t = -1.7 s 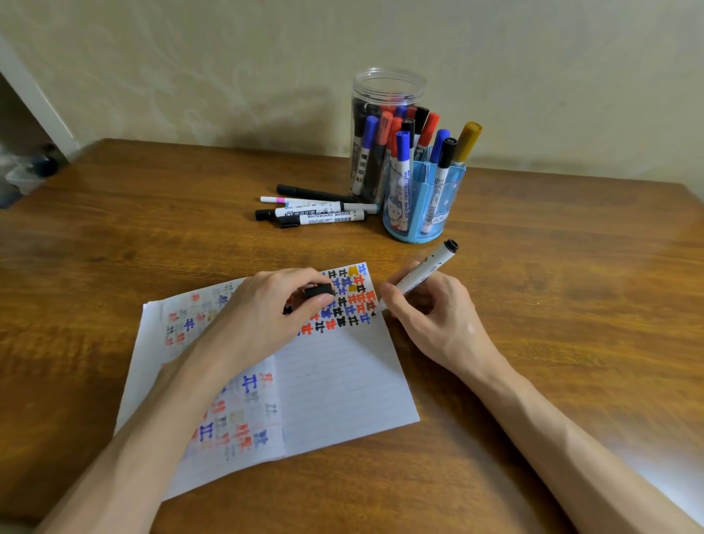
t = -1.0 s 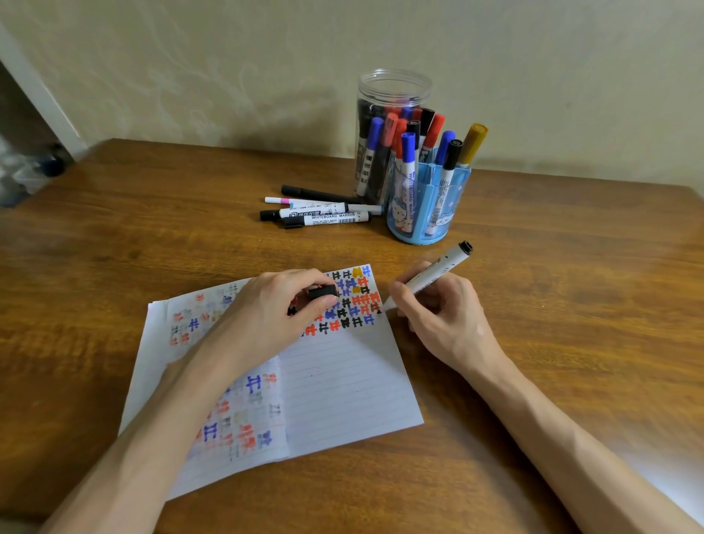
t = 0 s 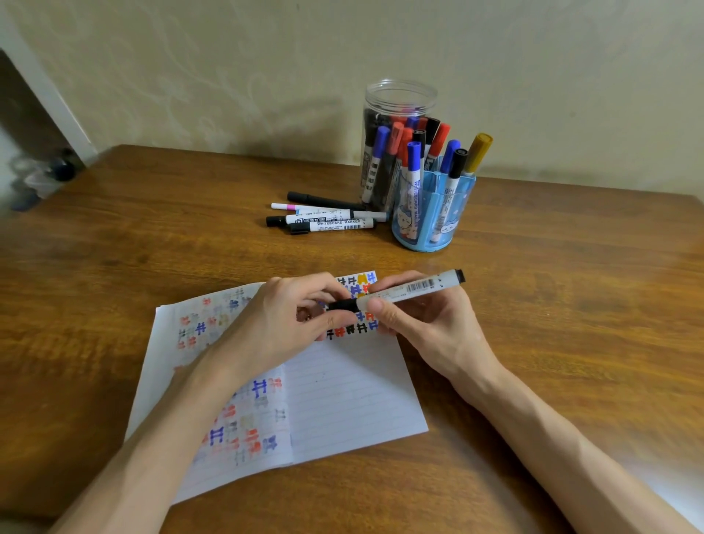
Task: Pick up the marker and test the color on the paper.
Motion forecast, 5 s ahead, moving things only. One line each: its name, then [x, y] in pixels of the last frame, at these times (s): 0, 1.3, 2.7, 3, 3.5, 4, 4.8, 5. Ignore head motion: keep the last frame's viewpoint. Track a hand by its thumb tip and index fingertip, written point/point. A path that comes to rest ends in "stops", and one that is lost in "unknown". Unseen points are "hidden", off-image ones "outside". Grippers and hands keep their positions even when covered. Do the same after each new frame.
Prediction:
white marker with black end and barcode: [405, 291] [200, 312] hidden hidden hidden hidden hidden hidden
black whiteboard marker: [333, 225] [333, 225] [333, 225] [333, 225] [325, 229] [345, 258] [326, 266] [349, 247]
white marker with blue ends: [343, 212] [343, 212] [343, 212] [343, 212] [337, 221] [349, 240] [328, 254] [328, 254]
thin white pen with pink band: [295, 207] [295, 207] [295, 207] [295, 207] [286, 218] [279, 226] [282, 248] [282, 248]
all-black marker: [328, 203] [328, 203] [328, 203] [328, 203] [337, 212] [331, 228] [308, 234] [308, 234]
black marker cap: [343, 305] [181, 255] hidden hidden hidden hidden hidden hidden
black marker cap: [299, 228] [299, 228] [299, 228] [299, 228] hidden hidden [283, 268] [299, 257]
black marker cap: [276, 221] [276, 221] [276, 221] [276, 221] [265, 235] [258, 244] [251, 257] [249, 261]
left hand: [354, 320]/[353, 301] [190, 284]/[196, 270] [29, 408]/[41, 401] [239, 284]/[246, 273] [361, 226]/[337, 192] [359, 249]/[343, 219] [305, 270]/[300, 258] [320, 260]/[315, 250]
right hand: [375, 304]/[374, 293] [283, 337]/[271, 316] [112, 385]/[97, 369] [309, 309]/[299, 293] [369, 282]/[366, 261] [381, 271]/[379, 253] [376, 278]/[374, 266] [365, 272]/[365, 271]

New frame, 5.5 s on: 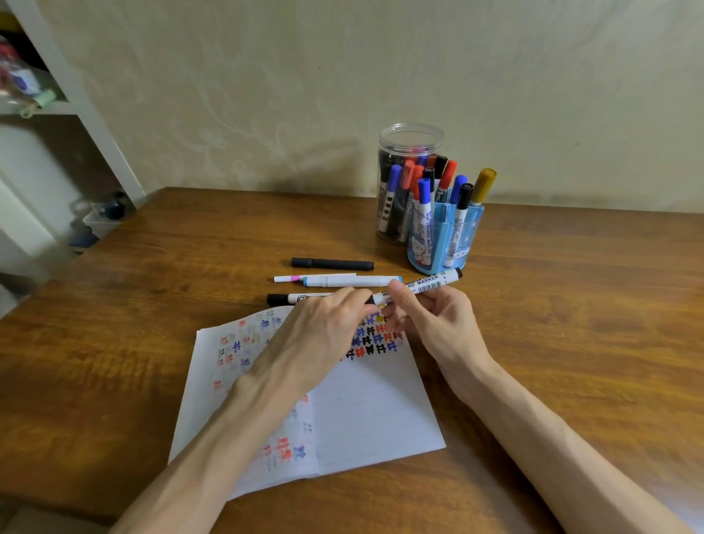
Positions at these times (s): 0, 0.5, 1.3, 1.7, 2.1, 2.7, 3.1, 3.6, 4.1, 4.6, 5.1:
black whiteboard marker: [414, 287] [423, 275] [450, 296] [449, 303] [450, 304] [453, 305] [454, 305] [458, 304] [437, 306] [428, 316] [398, 312]
black marker cap: [367, 299] [372, 307] [347, 319] [347, 317] [347, 318] [348, 318] [346, 317] [355, 321] [366, 325] [364, 325] [349, 321]
left hand: [379, 309]/[369, 301] [390, 315]/[395, 313] [362, 323]/[367, 317] [361, 322]/[365, 313] [360, 323]/[365, 314] [360, 322]/[363, 313] [356, 322]/[362, 308] [360, 329]/[358, 317] [368, 334]/[373, 320] [367, 332]/[374, 316] [360, 325]/[362, 315]
right hand: [392, 282]/[389, 306] [397, 281]/[395, 306] [415, 301]/[417, 308] [409, 315]/[411, 320] [411, 316]/[415, 323] [413, 317]/[415, 323] [417, 315]/[419, 324] [419, 314]/[420, 323] [402, 314]/[401, 313] [399, 323]/[390, 317] [413, 307]/[412, 302]

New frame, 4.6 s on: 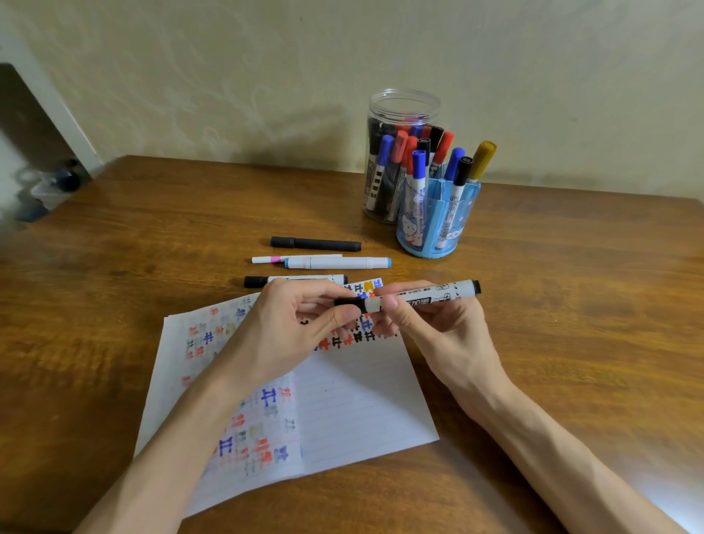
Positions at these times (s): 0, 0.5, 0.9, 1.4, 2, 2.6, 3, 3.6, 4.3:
black whiteboard marker: [418, 296] [386, 291] [387, 228] [444, 152] [446, 206] [453, 199] stops
black whiteboard marker: [295, 279] [295, 279] [295, 279] [295, 279] [295, 279] [334, 274] [313, 275] [372, 281] [457, 270]
black marker cap: [350, 305] [334, 300] [357, 192] [436, 114] [448, 178] [457, 175] stops
black marker cap: [255, 282] [255, 282] [255, 282] [255, 282] [255, 282] [296, 273] [280, 282] [324, 294] [281, 312]
left hand: [356, 314]/[364, 297] [348, 307]/[351, 296] [373, 199]/[372, 187] [460, 116]/[456, 102] [460, 170]/[451, 137] [327, 276]/[317, 255] [304, 274]/[300, 267] [348, 306]/[351, 291] [294, 310]/[299, 332]
right hand: [392, 304]/[381, 297] [406, 287]/[404, 282] [428, 264]/[439, 233] [423, 270]/[460, 207] [436, 269]/[473, 209] [447, 278]/[460, 233] [416, 281]/[421, 244] [395, 269]/[392, 287] [424, 267]/[420, 297]

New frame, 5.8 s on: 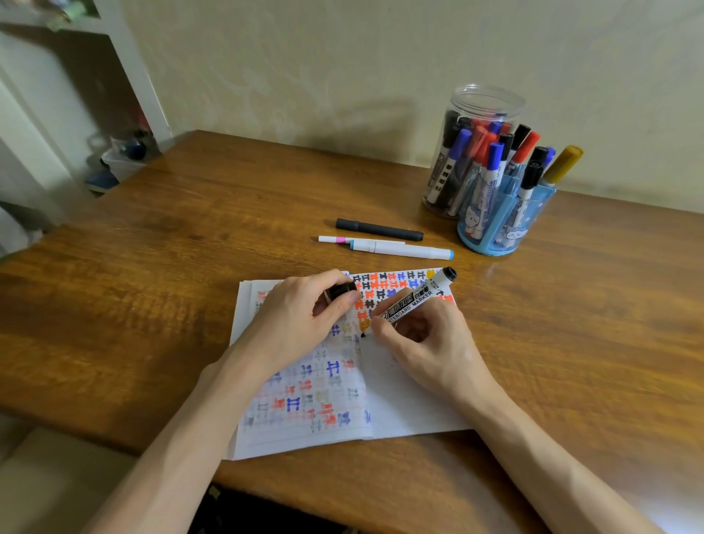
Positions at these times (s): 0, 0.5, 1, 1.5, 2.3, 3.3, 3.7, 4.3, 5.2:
black whiteboard marker: [414, 299] [414, 299] [414, 301] [419, 298] [440, 278] [427, 304] [435, 288] [405, 280] [473, 147]
black marker cap: [341, 290] [341, 288] [341, 289] [341, 288] [354, 280] [363, 301] [372, 290] [353, 279] [451, 108]
left hand: [357, 293]/[354, 290] [357, 294]/[354, 289] [357, 294]/[354, 290] [358, 291]/[355, 285] [357, 292]/[361, 277] [362, 302]/[378, 286] [373, 290]/[390, 282] [356, 284]/[369, 271] [470, 117]/[468, 111]
right hand: [378, 317]/[375, 324] [375, 318]/[372, 324] [376, 316]/[373, 323] [382, 315]/[377, 322] [416, 277]/[408, 273] [397, 307]/[389, 302] [402, 294]/[396, 281] [419, 279]/[419, 278] [480, 250]/[531, 206]

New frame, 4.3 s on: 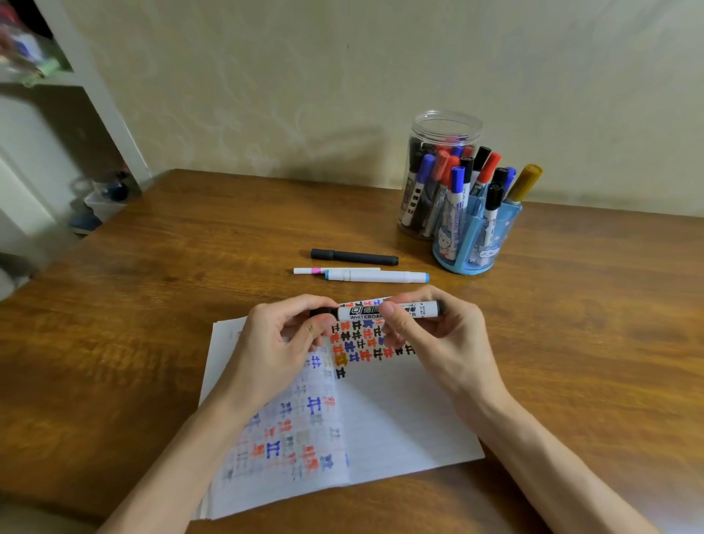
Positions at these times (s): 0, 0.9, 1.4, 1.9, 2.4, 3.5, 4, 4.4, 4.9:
black whiteboard marker: [377, 310] [432, 175] [485, 193] [491, 207] [494, 214] stops
white marker with blue ends: [376, 275] [376, 275] [376, 275] [376, 275] [381, 272] [431, 290] [428, 291] [433, 288] [437, 288]
black marker cap: [324, 314] [405, 140] [480, 157] [496, 188] [505, 192] stops
left hand: [325, 320]/[337, 305] [420, 150]/[420, 143] [495, 165]/[494, 147] [494, 199]/[499, 165] [359, 277]/[358, 257] [389, 307]/[390, 310] [378, 305]/[381, 295] [375, 302]/[384, 299] [378, 304]/[391, 300]
right hand: [386, 311]/[387, 309] [450, 274]/[497, 226] [457, 275]/[505, 228] [462, 276]/[510, 229] [468, 276]/[502, 234] [407, 285]/[396, 300] [401, 284]/[395, 308] stops

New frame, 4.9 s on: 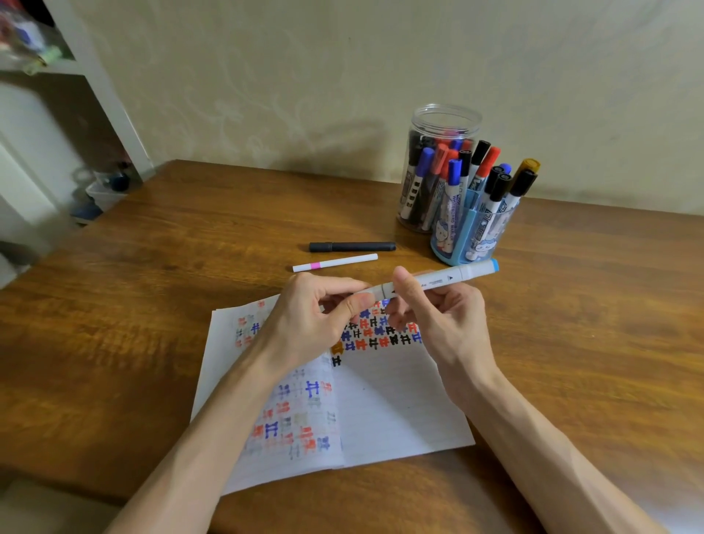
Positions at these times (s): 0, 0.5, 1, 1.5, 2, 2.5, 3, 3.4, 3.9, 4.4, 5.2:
white marker with blue ends: [431, 281] [419, 286] [423, 284] [524, 264] [430, 296] [402, 304] [395, 311] [394, 313] [398, 315] [399, 313] [430, 294]
white cap with blue end: [372, 293] [358, 299] [362, 298] [256, 253] [321, 299] [310, 297] [308, 299] [308, 300] [307, 302] [307, 303] [333, 313]
left hand: [373, 295]/[385, 291] [377, 304]/[382, 308] [377, 301]/[380, 303] [275, 255]/[288, 253] [348, 314]/[346, 300] [328, 312]/[333, 298] [322, 311]/[329, 298] [323, 312]/[329, 297] [323, 312]/[329, 299] [323, 315]/[329, 301] [340, 322]/[337, 308]
right hand: [398, 271]/[392, 300] [389, 284]/[377, 297] [392, 276]/[384, 301] [485, 250]/[476, 274] [383, 304]/[381, 305] [361, 324]/[362, 333] [355, 334]/[355, 337] [354, 336]/[354, 338] [355, 337]/[354, 337] [357, 336]/[357, 340] [394, 299]/[394, 294]

